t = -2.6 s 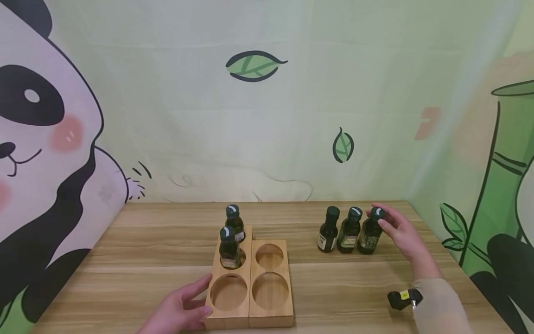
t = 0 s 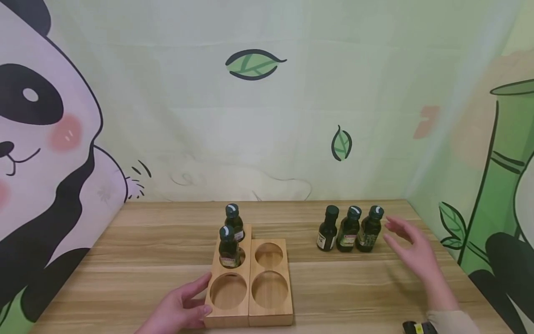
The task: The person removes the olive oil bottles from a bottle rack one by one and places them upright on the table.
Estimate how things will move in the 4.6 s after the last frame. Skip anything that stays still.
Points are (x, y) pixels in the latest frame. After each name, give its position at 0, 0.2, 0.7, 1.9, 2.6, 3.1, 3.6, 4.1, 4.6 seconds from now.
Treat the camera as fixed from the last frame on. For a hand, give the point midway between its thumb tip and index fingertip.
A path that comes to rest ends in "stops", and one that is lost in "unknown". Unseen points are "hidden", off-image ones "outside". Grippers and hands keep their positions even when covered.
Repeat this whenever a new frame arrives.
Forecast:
right hand: (373, 221) (369, 224) (352, 231) (299, 237) (270, 231) (250, 227) (233, 227) (228, 226) (224, 227)

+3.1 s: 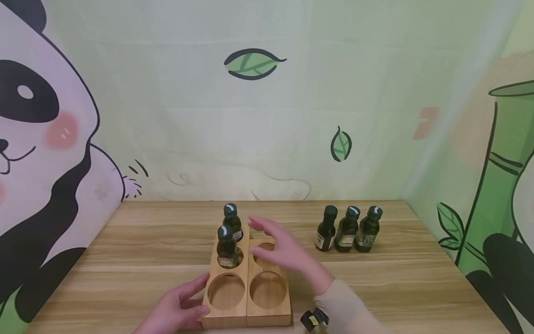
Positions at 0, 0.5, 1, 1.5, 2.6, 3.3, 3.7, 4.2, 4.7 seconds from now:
dark olive oil bottle: (226, 249) (226, 249) (226, 249) (227, 248) (230, 245) (261, 233) (279, 234) (301, 240) (320, 247)
right hand: (248, 227) (231, 227) (226, 226) (223, 227) (227, 221) (259, 211) (275, 211) (297, 216) (315, 223)

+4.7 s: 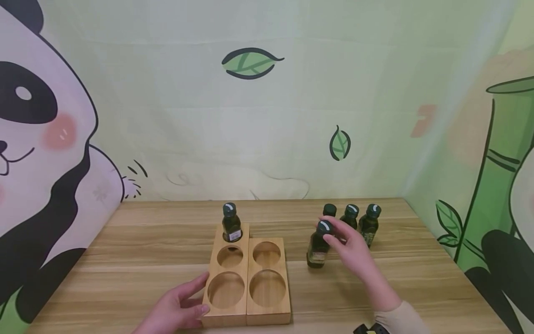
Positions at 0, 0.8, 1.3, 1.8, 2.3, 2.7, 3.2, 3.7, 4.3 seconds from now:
dark olive oil bottle: (319, 246) (331, 253) stops
right hand: (314, 222) (324, 228) (325, 229) (326, 228) (327, 227) (330, 226) (330, 223) (320, 220) (299, 219)

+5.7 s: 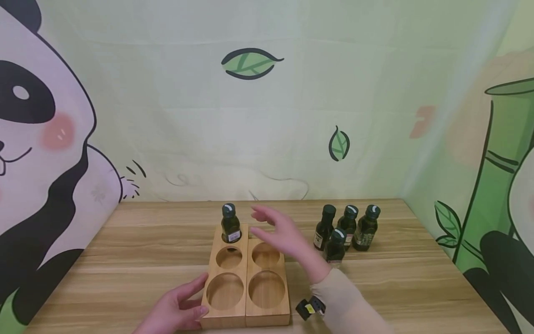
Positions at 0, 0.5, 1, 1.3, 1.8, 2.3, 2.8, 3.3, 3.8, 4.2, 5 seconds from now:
dark olive oil bottle: (230, 225) (230, 225) (230, 225) (230, 225) (231, 225) (231, 225) (231, 226) (231, 225) (233, 219) (240, 218) (267, 228)
right hand: (249, 214) (241, 211) (236, 206) (232, 207) (229, 206) (228, 205) (228, 206) (227, 207) (229, 197) (236, 195) (263, 204)

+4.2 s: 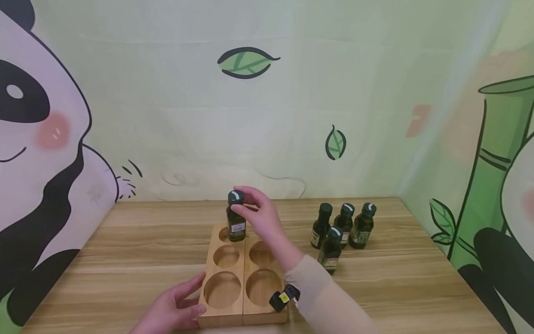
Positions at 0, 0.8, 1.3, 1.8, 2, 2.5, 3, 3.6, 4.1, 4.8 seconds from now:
dark olive oil bottle: (237, 217) (264, 227) (281, 233) (294, 239) (302, 244) (326, 252) (345, 254) (361, 250) (358, 249) (353, 250)
right hand: (233, 194) (260, 203) (277, 207) (292, 213) (299, 217) (324, 221) (342, 221) (357, 220) (352, 221) (347, 224)

